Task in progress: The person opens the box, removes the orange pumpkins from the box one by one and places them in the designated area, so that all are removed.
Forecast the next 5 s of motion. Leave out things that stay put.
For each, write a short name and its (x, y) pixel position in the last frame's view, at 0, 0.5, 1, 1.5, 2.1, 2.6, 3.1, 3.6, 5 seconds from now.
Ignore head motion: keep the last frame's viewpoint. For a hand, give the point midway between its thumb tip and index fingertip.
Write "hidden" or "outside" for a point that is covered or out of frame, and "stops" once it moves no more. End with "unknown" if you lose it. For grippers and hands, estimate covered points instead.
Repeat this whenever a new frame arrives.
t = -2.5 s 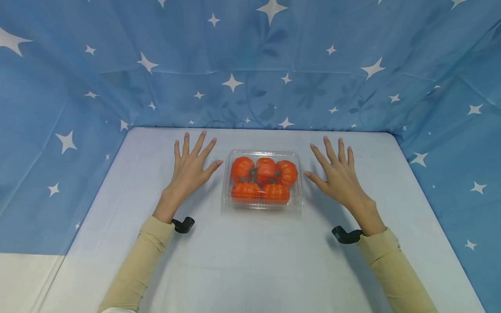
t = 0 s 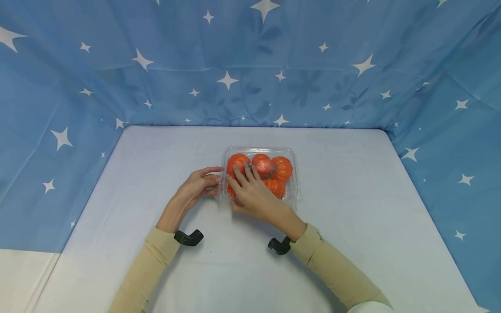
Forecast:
right hand: (233, 189) (234, 190) (236, 189) (249, 193) (272, 191) (287, 188) (290, 189) (290, 191) (288, 170)

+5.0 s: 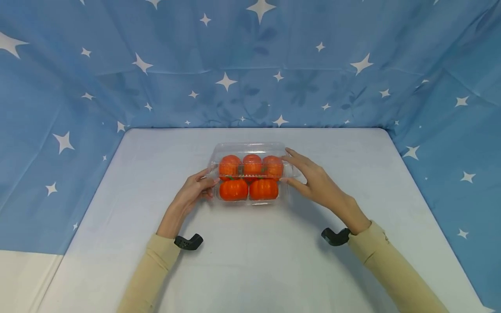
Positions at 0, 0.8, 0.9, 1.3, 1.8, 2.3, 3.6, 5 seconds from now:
clear plastic clamshell box: (250, 173) (246, 163) (246, 163) (246, 159) (246, 161) (244, 167) stops
left hand: (219, 174) (214, 169) (214, 168) (215, 164) (214, 164) (212, 168) stops
right hand: (286, 170) (286, 123) (286, 121) (284, 118) (283, 126) (278, 134) (282, 142) (268, 178)

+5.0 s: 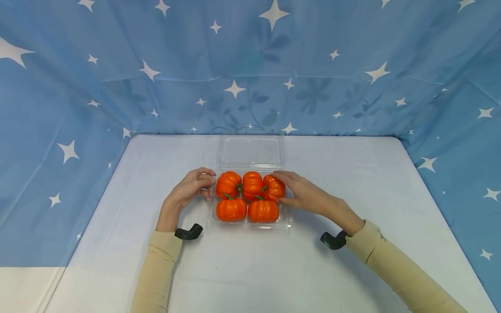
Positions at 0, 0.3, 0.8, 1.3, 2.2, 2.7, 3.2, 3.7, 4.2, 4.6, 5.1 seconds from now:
small orange pumpkin: (274, 187) (274, 187) (274, 187) (276, 184) (285, 177) (302, 170) (306, 164) (303, 158) stops
right hand: (278, 189) (279, 189) (278, 190) (280, 187) (296, 181) (313, 174) (317, 168) (313, 160) stops

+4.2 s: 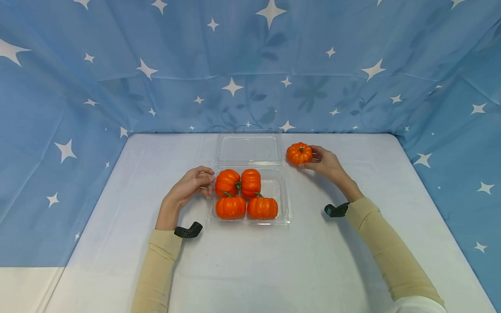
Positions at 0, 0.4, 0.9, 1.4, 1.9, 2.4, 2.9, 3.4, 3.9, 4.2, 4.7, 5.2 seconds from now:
small orange pumpkin: (250, 183) (250, 183) (250, 183) (250, 183) (250, 183) (250, 183) (250, 182) (251, 181) (252, 180) (253, 175) (260, 172) (266, 171)
right hand: (309, 156) (310, 156) (312, 157) (300, 162) (273, 170) (259, 175) (252, 182) (252, 183) (254, 181) (257, 177) (264, 171) (272, 171)

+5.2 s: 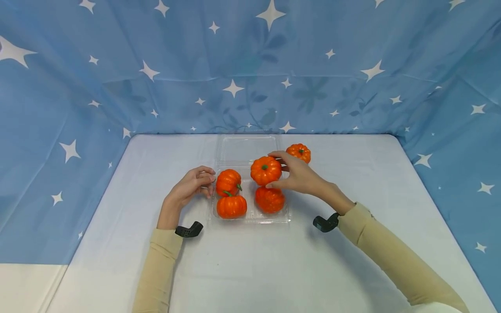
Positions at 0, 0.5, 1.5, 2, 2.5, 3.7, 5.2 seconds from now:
small orange pumpkin: (266, 171) (280, 171) (322, 171) (328, 166) (325, 162) stops
right hand: (272, 171) (286, 172) (331, 172) (337, 166) (334, 163) (337, 158) (290, 183)

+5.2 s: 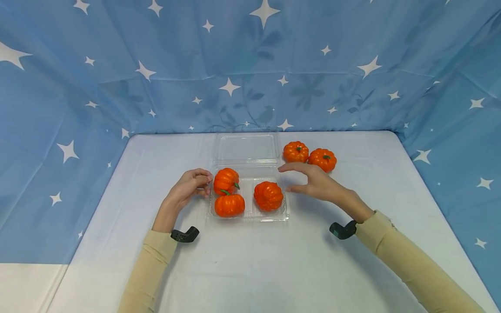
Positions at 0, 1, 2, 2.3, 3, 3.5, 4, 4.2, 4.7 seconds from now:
small orange pumpkin: (268, 197) (261, 193) (260, 188) (261, 188) (266, 184) (268, 184) (271, 181) (277, 181) (292, 178)
right hand: (287, 181) (268, 191) (264, 189) (264, 189) (266, 185) (269, 185) (275, 182) (278, 182) (292, 179)

